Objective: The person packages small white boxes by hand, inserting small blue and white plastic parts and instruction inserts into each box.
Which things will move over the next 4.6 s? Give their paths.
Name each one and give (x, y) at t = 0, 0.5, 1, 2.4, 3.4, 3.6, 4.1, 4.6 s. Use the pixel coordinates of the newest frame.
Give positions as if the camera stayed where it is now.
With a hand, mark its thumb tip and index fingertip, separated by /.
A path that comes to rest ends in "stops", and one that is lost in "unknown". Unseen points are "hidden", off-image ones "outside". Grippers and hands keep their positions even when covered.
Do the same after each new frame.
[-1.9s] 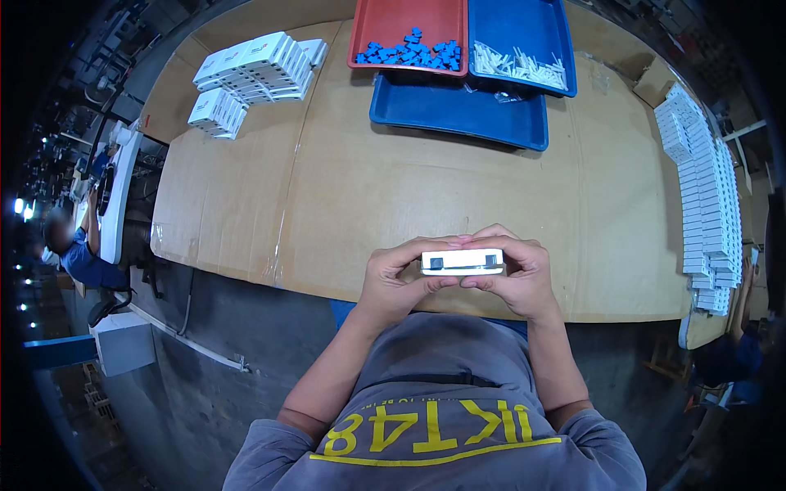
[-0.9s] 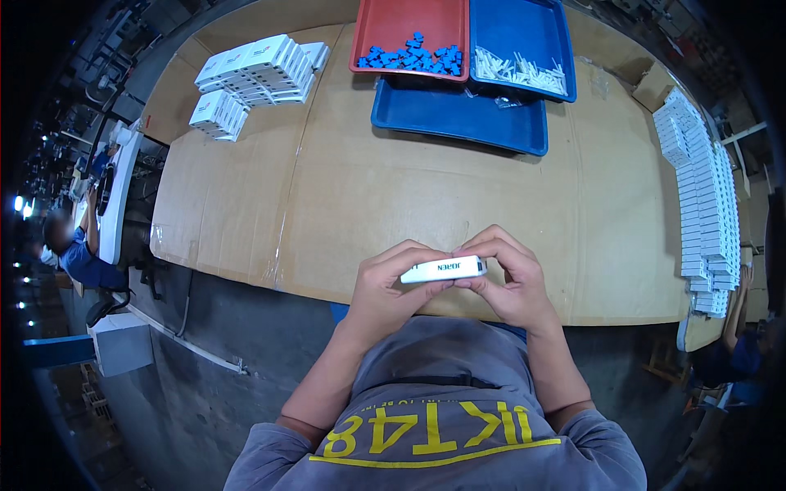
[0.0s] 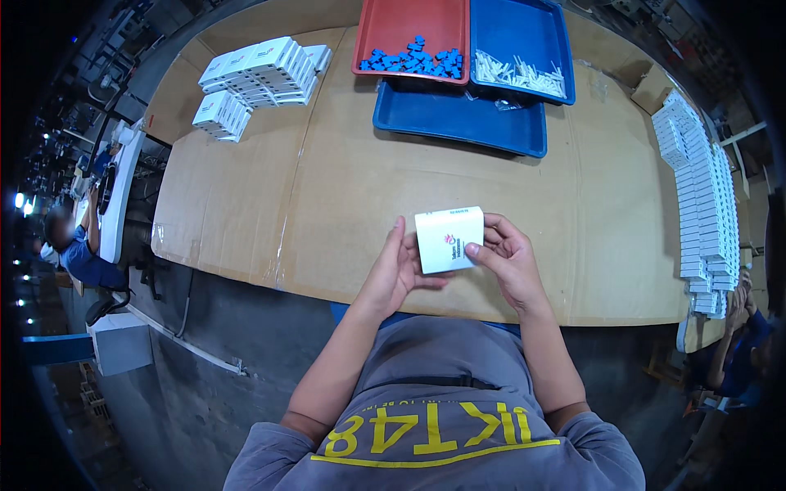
small white box with logo: (450, 239) (454, 216) (523, 234) (691, 144) (685, 132) (675, 121) hidden hidden
left hand: (402, 221)/(434, 226) (446, 246)/(436, 214) (452, 243)/(456, 249) (563, 251)/(566, 218) (557, 256)/(561, 223) (551, 252)/(555, 219) (556, 245)/(559, 216) (554, 240)/(560, 216)
right hand: (468, 248)/(468, 222) (453, 252)/(480, 200) (526, 223)/(527, 206) (682, 128)/(700, 153) (671, 119)/(692, 135) (662, 112)/(682, 127) (640, 150)/(647, 144) (562, 257)/(566, 251)

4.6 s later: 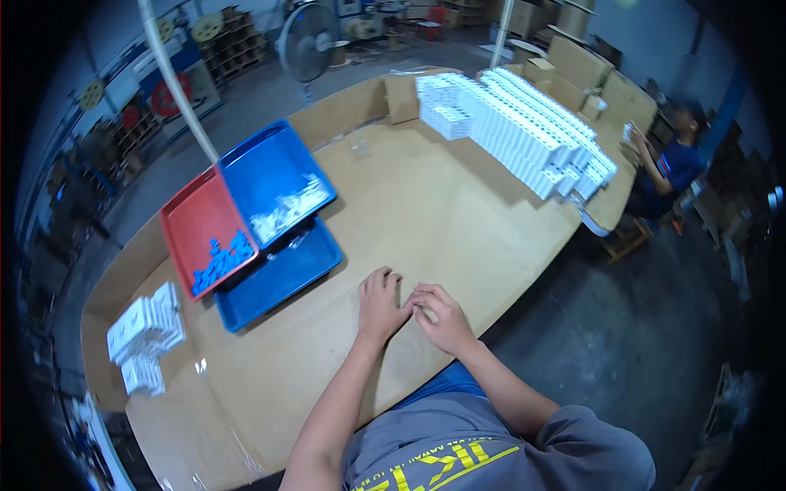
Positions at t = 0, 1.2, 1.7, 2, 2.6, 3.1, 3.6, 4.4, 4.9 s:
small white box with logo: hidden hidden (134, 311) (134, 311) (120, 284) (167, 309) (384, 418) (385, 440) (378, 434)
left hand: (412, 298)/(400, 279) (223, 377)/(213, 368) (232, 387)/(220, 371) (235, 388)/(221, 374) (236, 381)/(223, 371) (226, 370)/(213, 358) (373, 397)/(399, 378) (361, 414)/(394, 392) (364, 411)/(393, 394)
right hand: (419, 309)/(419, 303) (282, 278)/(280, 273) (152, 255)/(154, 251) (141, 313)/(146, 301) (129, 289)/(126, 279) (208, 284)/(205, 258) (394, 398)/(376, 372) (398, 446)/(373, 406) (393, 450)/(365, 407)

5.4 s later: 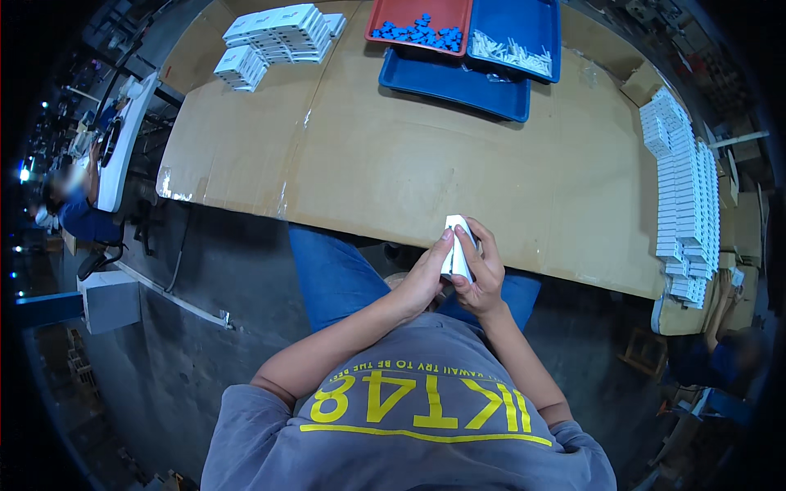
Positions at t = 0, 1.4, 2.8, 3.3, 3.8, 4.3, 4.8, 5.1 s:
small white box with logo: (457, 248) (436, 238) (425, 224) (425, 228) (439, 224) (449, 235) (437, 225) (430, 222)
left hand: (444, 228)/(470, 240) (430, 226)/(454, 236) (431, 250)/(420, 191) (423, 253)/(421, 199) (405, 200)/(452, 204) (426, 205)/(463, 216) (439, 219)/(430, 198) (423, 209)/(435, 199)
right hand: (452, 278)/(457, 227) (430, 270)/(442, 217) (432, 232)/(431, 207) (438, 234)/(427, 212) (435, 264)/(447, 201) (439, 273)/(452, 215) (471, 234)/(457, 209) (445, 254)/(447, 217)

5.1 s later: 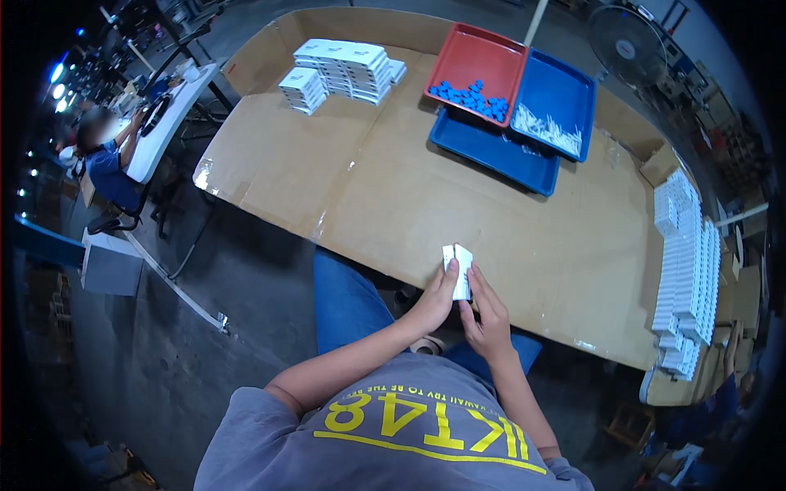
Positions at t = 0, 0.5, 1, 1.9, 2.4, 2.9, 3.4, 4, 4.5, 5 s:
small white box with logo: (458, 271) (452, 284) (453, 293) (470, 307) (476, 290) (485, 262) (484, 247) (501, 237) (494, 247) (484, 244)
left hand: (451, 260)/(461, 253) (447, 272)/(463, 282) (446, 283)/(462, 297) (476, 337)/(467, 271) (468, 275)/(477, 264) (480, 257)/(483, 243) (478, 233)/(484, 227) (511, 245)/(504, 210) (481, 245)/(496, 224) (476, 239)/(487, 210)
right hand: (463, 303)/(471, 270) (457, 311)/(469, 287) (458, 323)/(467, 300) (478, 316)/(473, 293) (463, 314)/(494, 281) (470, 293)/(492, 266) (481, 272)/(496, 244) (498, 249)/(504, 231) (493, 258)/(502, 232) (492, 263)/(502, 237)

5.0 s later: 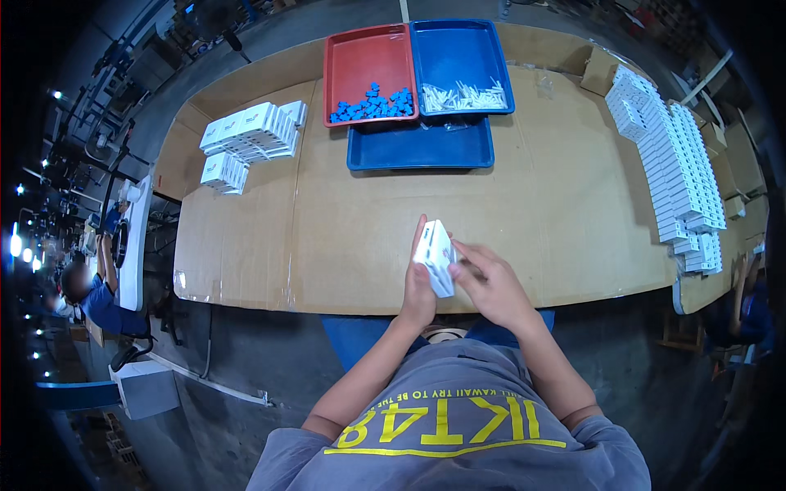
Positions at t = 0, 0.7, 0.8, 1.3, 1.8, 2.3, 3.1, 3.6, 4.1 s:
small white box with logo: (435, 258) (435, 318) (433, 323) (415, 313) (422, 302) (428, 288) (411, 282) (418, 294) (407, 300)
left hand: (416, 265)/(428, 219) (404, 292)/(449, 290) (402, 297)/(449, 293) (391, 303)/(409, 274) (412, 293)/(433, 287) (419, 279)/(443, 285) (401, 272)/(420, 263) (435, 323)/(408, 266) (381, 316)/(402, 262)
right hand: (449, 274)/(454, 239) (423, 355)/(435, 296) (421, 361)/(434, 300) (432, 342)/(434, 300) (435, 333)/(437, 301) (444, 315)/(445, 286) (428, 301)/(426, 272) (429, 308)/(427, 283) (412, 332)/(422, 293)

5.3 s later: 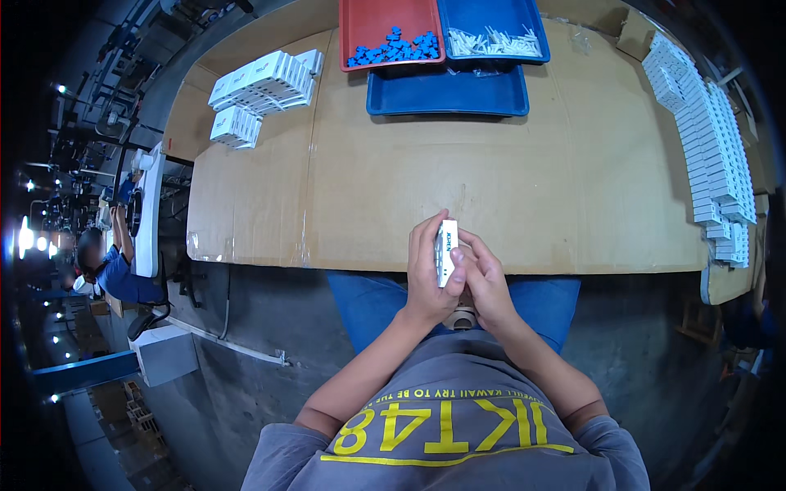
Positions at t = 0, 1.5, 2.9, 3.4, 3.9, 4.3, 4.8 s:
small white box with logo: (446, 252) (457, 255) (437, 232) (438, 236) (436, 242) (437, 246) (449, 236)
left hand: (464, 263)/(439, 213) (426, 226)/(465, 232) (430, 227)/(449, 229) (435, 230)/(454, 238) (431, 232)/(451, 243) (430, 230)/(456, 246) (441, 227)/(443, 213)
right hand: (453, 251)/(445, 232) (447, 287)/(452, 228) (452, 258)/(450, 229) (456, 259)/(453, 234) (448, 263)/(449, 241) (452, 257)/(453, 240) (470, 232)/(458, 224)

